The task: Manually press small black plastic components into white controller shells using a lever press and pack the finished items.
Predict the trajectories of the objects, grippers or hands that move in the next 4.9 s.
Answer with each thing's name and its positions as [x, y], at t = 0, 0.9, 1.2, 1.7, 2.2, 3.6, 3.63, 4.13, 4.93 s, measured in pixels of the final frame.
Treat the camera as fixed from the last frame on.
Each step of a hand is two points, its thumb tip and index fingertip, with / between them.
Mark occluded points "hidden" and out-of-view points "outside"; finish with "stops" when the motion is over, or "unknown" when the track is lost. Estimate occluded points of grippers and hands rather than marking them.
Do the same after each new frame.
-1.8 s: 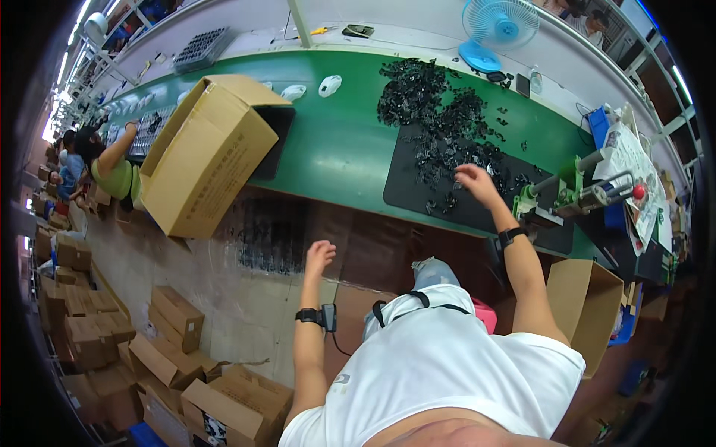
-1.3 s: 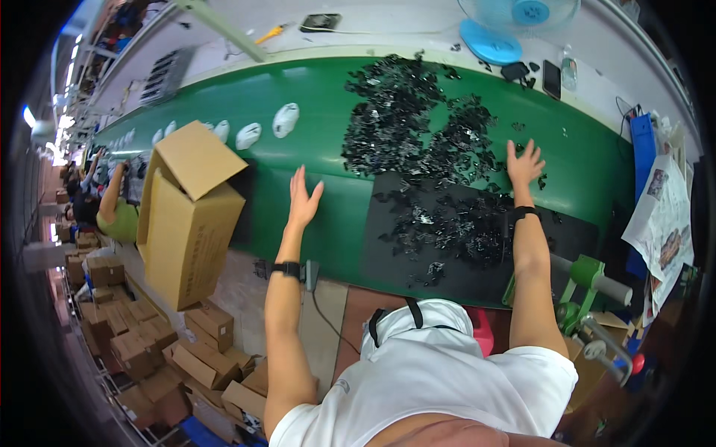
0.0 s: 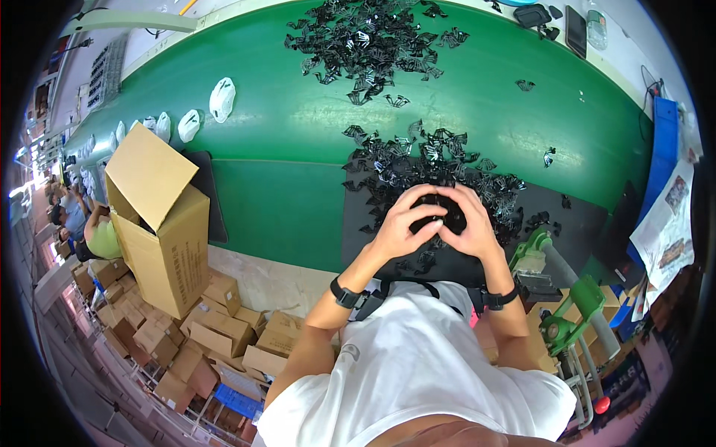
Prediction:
pile of small black plastic parts: [436, 201] [453, 201] [449, 208] [454, 221] [443, 215] [453, 227] [454, 229] [449, 222] [449, 222]
left hand: [436, 224]/[441, 211] [452, 145]/[445, 125] [455, 146]/[455, 134] [440, 208]/[439, 194] [437, 160]/[439, 150] [438, 209]/[445, 193] [444, 215]/[452, 197] [350, 412]/[585, 346] [543, 285]/[556, 219]
right hand: [441, 225]/[443, 190] [461, 149]/[477, 136] [459, 152]/[458, 147] [502, 173]/[518, 163] [448, 160]/[450, 146] [507, 124]/[514, 111] [509, 112]/[518, 99] [544, 43]/[564, 39] [501, 16]/[513, 11]

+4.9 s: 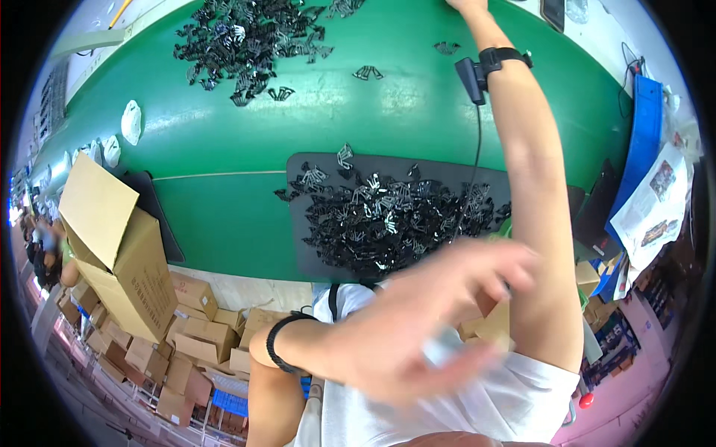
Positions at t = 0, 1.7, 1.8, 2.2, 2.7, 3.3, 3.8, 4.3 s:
pile of small black plastic parts: [246, 39] [247, 32] [247, 31] [251, 49] [283, 77] [324, 124] [311, 122] [313, 116]
left hand: [483, 336]/[506, 245] [220, 24]/[214, 11] [229, 21]/[225, 7] [245, 20]/outside [271, 60]/[264, 35] [199, 82]/[174, 75] [277, 133]/[265, 101] [298, 118]/[269, 93]
right hand: outside outside outside [244, 18]/outside [283, 61]/[268, 30] [366, 50]/[369, 12] [330, 115]/[318, 76] [310, 122]/[308, 75]

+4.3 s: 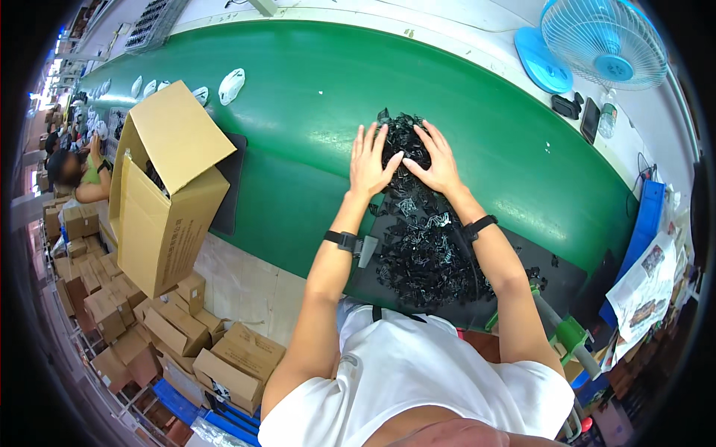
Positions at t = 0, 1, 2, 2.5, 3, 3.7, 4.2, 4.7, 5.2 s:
pile of small black plastic parts: [431, 257] [453, 259] [437, 246] [433, 242] [438, 252] [426, 254] stops
left hand: [398, 154]/[384, 125] [460, 256]/[467, 238] [393, 174]/[373, 160] [407, 175]/[411, 165] [425, 264]/[435, 249] [392, 174]/[385, 168] [381, 146]/[368, 131] [402, 160]/[358, 109] [386, 179]/[368, 118]
right hand: [407, 161]/[418, 126] [466, 258]/[478, 243] [417, 178]/[442, 161] [415, 175]/[417, 160] [440, 264]/[443, 246] [428, 173]/[439, 145] [410, 141]/[422, 118] [370, 110]/[363, 93] [437, 185]/[436, 138]

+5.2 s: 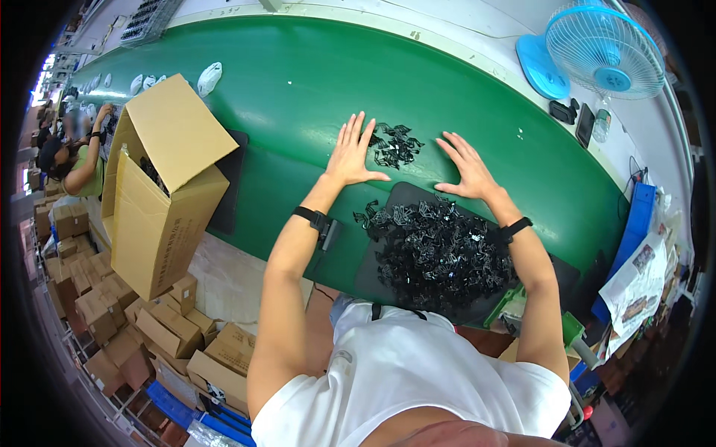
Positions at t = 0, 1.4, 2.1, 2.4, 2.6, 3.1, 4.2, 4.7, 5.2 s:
left hand: [389, 179]/[373, 118] [423, 247]/[431, 237] [374, 219]/[363, 199] [372, 213]/[370, 197] [380, 217]/[378, 204] [400, 258]/[405, 246] [386, 255]/[371, 228] [388, 263]/[384, 239] [388, 292]/[391, 262]
right hand: [439, 186]/[440, 140] [451, 223]/[447, 212] [425, 178]/[422, 164] [429, 172]/[427, 163] [419, 180]/[421, 173] [420, 256]/[414, 243] [435, 244]/[443, 224] [395, 311]/[391, 288] [398, 302]/[398, 281]

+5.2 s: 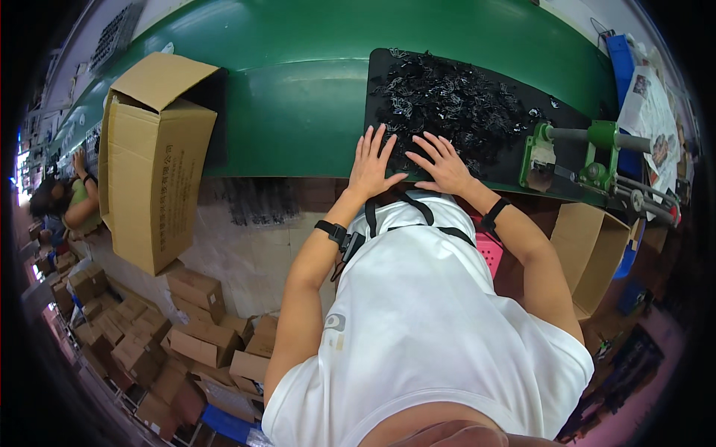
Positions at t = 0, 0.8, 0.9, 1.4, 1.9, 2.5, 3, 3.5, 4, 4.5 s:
pink plastic stool: [488, 250] [488, 250] [488, 250] [488, 250] [488, 250] [470, 266] [470, 265] [470, 265] [470, 261] [473, 257]
left hand: [404, 173]/[394, 135] [391, 162]/[381, 135] [386, 159]/[376, 135] [381, 162]/[371, 139] [382, 166]/[370, 138] [387, 156]/[379, 130] [363, 142]/[357, 120] [410, 217]/[411, 212] [429, 197]/[436, 195] [438, 148]/[440, 141]
right hand: [419, 184]/[409, 153] [453, 170]/[463, 149] [477, 154]/[489, 138] [537, 88]/[557, 100] [496, 99]/[518, 98] [455, 223]/[465, 221] [434, 273]/[435, 273] [471, 244]/[483, 240] [488, 259]/[494, 256] [495, 256]/[497, 256]

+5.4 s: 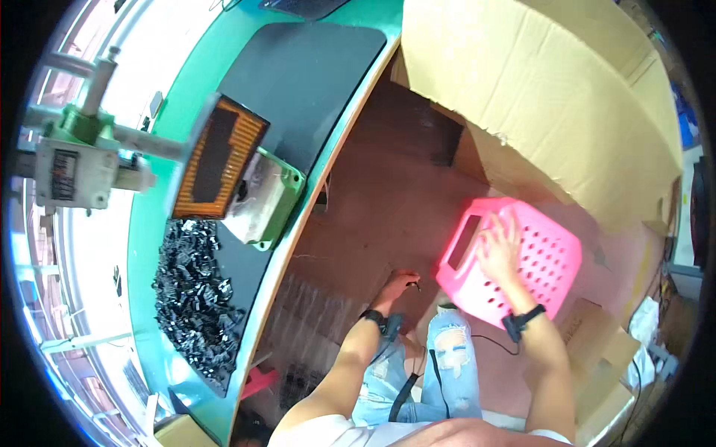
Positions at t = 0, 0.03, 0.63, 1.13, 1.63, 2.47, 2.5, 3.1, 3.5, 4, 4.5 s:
pink plastic stool: [512, 263] [514, 264] [495, 281] [481, 292] [473, 302] [516, 270] [520, 266] [549, 221] [382, 309] [382, 309] [411, 307]
small black plastic part: [415, 285] [416, 287] [361, 389] outside [137, 274] hidden hidden hidden hidden hidden hidden
left hand: [417, 279]/[418, 277] [413, 279]/[414, 277] [372, 359]/[380, 356] [338, 399]/[343, 410] [172, 237]/[182, 234] [362, 405]/[361, 404] [362, 402]/[362, 402] [419, 422]/[419, 418] [356, 425]/[359, 422] [457, 337]/[445, 339] [501, 341]/[499, 338]
right hand: [484, 242]/[486, 237] [477, 245]/[480, 239] [458, 279]/[462, 265] [450, 307]/[447, 280] [451, 285]/[456, 255] [507, 324]/[506, 324] [508, 312]/[507, 313] [493, 173]/[496, 179] [527, 217]/[531, 219] [439, 181]/[445, 176] [504, 259]/[476, 240]

